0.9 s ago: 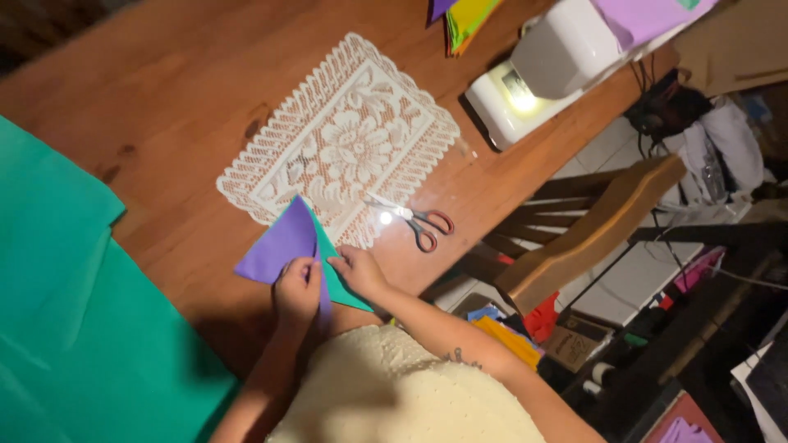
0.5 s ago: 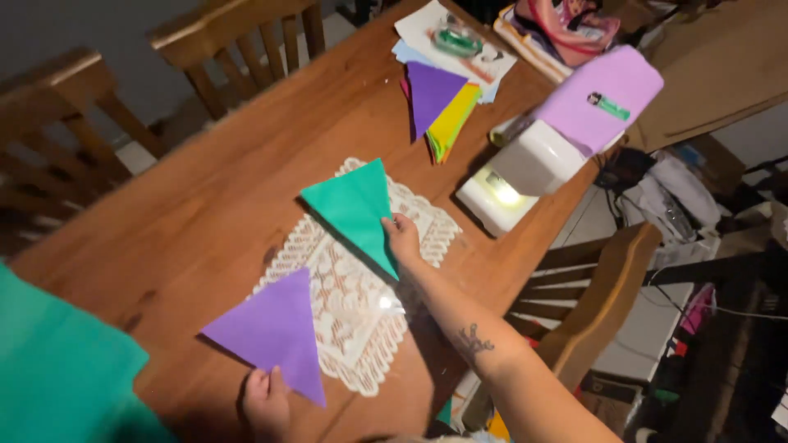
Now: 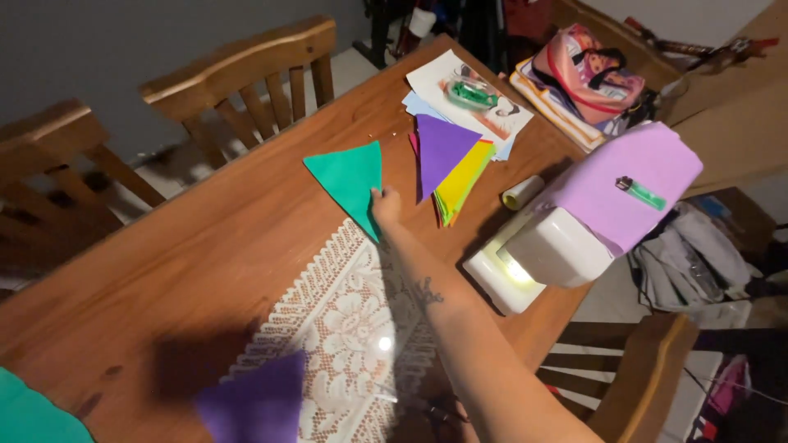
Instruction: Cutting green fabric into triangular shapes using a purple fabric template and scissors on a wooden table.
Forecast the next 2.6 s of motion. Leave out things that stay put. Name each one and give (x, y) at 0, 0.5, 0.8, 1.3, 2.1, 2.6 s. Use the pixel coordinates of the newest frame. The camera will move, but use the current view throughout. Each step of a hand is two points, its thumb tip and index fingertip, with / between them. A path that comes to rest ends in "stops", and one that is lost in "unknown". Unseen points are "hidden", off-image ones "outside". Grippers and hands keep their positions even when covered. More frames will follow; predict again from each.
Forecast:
purple triangle template: (258, 407) (268, 402) (340, 353) (382, 320) stops
folded green fabric piece: (31, 416) (31, 416) (31, 416) outside (280, 414) (284, 400)
right hand: (371, 188)/(378, 197) (311, 389)/(319, 399) (351, 358)/(361, 354) (387, 329)/(403, 318) (336, 427)/(343, 426) (349, 436)/(346, 438)

